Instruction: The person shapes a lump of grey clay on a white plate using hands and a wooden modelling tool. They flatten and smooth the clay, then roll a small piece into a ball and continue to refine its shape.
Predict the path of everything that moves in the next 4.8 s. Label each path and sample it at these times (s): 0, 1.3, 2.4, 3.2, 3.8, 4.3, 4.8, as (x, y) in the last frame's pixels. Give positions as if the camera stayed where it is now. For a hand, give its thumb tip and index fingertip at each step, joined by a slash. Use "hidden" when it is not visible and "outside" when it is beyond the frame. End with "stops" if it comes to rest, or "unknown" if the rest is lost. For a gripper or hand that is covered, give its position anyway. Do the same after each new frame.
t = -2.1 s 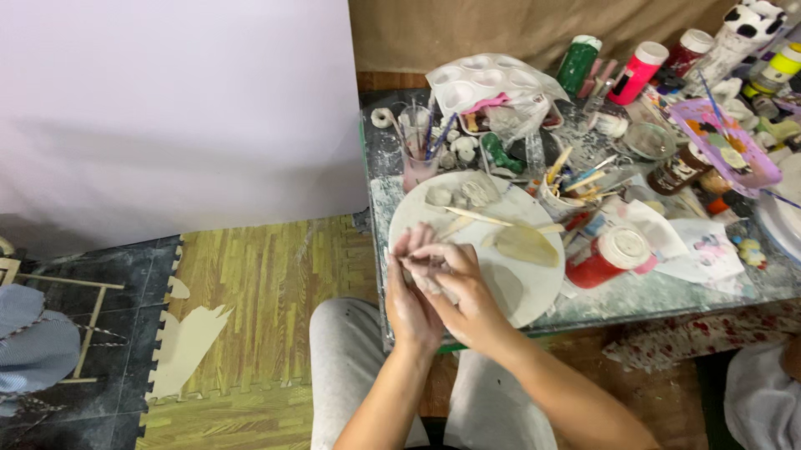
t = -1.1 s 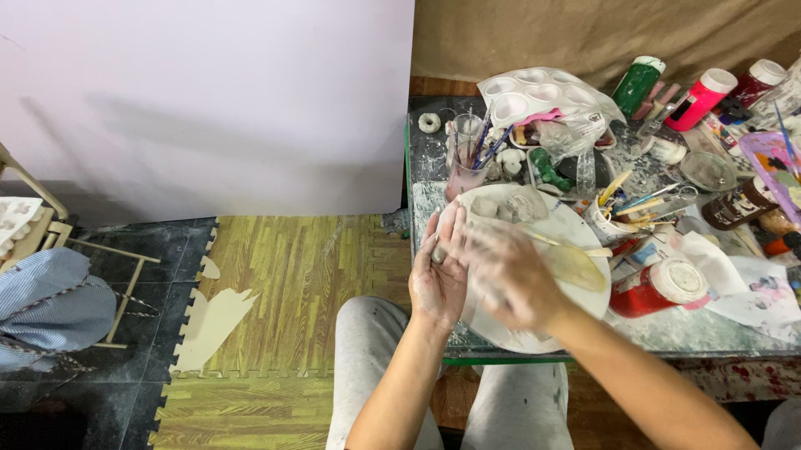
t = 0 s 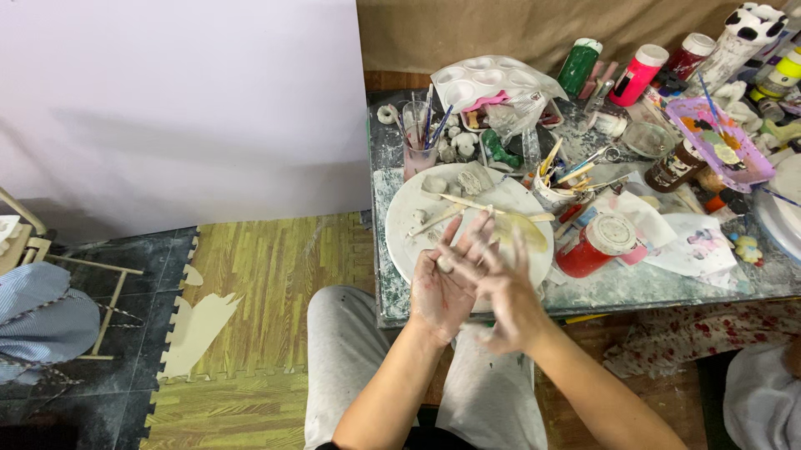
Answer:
small piece of grey clay: (446, 262) hidden hidden (472, 299) (474, 298) (473, 309) (469, 315)
left hand: (436, 246)/(461, 216) (445, 256)/(456, 229) (476, 373)/(476, 272) (397, 271)/(440, 220) (414, 282)/(438, 225) (472, 316)/(479, 293) (471, 315)/(479, 303)
right hand: (466, 326)/(450, 275) (484, 331)/(478, 301) (554, 263)/(499, 234) (472, 304)/(472, 282) (475, 303)/(480, 297) (483, 315)/(471, 306) (477, 316)/(466, 312)

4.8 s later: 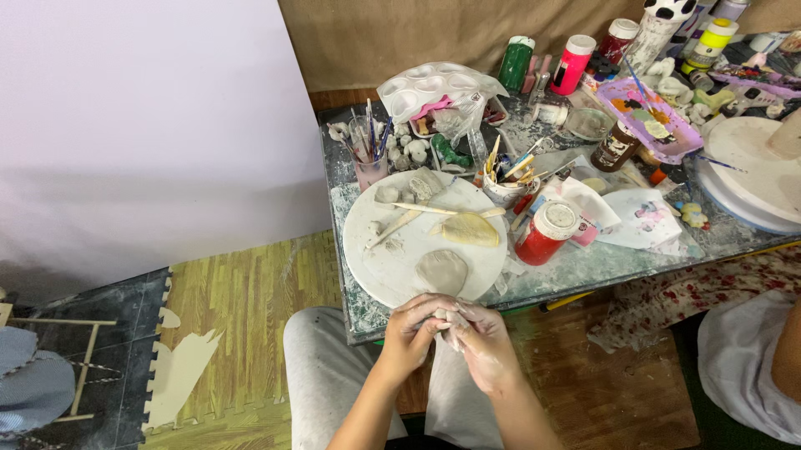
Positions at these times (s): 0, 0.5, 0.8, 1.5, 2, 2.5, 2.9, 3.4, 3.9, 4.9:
small piece of grey clay: (446, 318) (443, 316) (443, 320) (455, 307) (449, 303) (455, 302) (456, 299) hidden hidden (443, 284)
left hand: (447, 318)/(453, 305) (449, 317)/(451, 302) (443, 307)/(454, 290) (445, 307)/(459, 294) (442, 303)/(452, 287) (452, 304)/(457, 293) (456, 301)/(462, 284) (470, 304)/(479, 290) (451, 287)/(463, 271) (440, 284)/(459, 281)
right hand: (454, 318)/(443, 316) (456, 317)/(441, 307) (453, 310)/(444, 300) (460, 311)/(449, 299) (455, 309)/(447, 294) (460, 308)/(454, 306) (462, 307)/(451, 301) (482, 307)/(464, 310) (463, 283)/(454, 289) (455, 310)/(453, 283)

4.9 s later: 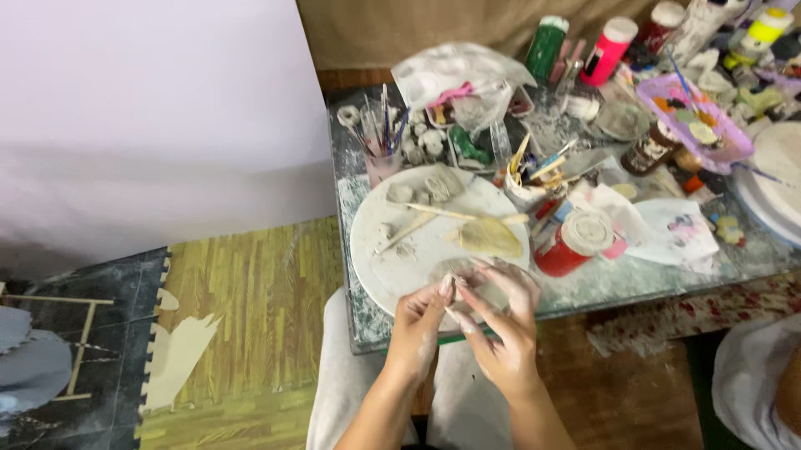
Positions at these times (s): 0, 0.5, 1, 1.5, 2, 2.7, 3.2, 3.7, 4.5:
small piece of grey clay: (453, 288) (461, 297) (459, 298) (463, 301) (462, 294) (460, 294) (461, 296) (456, 298) (439, 290)
left hand: (449, 287)/(468, 284) (447, 297)/(468, 294) (452, 295)/(471, 300) (460, 304)/(472, 296) (456, 285)/(472, 288) (457, 292)/(469, 287) (460, 297)/(470, 291) (450, 296)/(465, 301) (440, 294)/(454, 297)
right hand: (464, 316)/(465, 289) (462, 315)/(471, 291) (459, 315)/(462, 289) (468, 318)/(464, 292) (458, 306)/(469, 277) (460, 308)/(465, 281) (458, 309)/(466, 291) (457, 314)/(462, 290) (443, 318)/(440, 288)

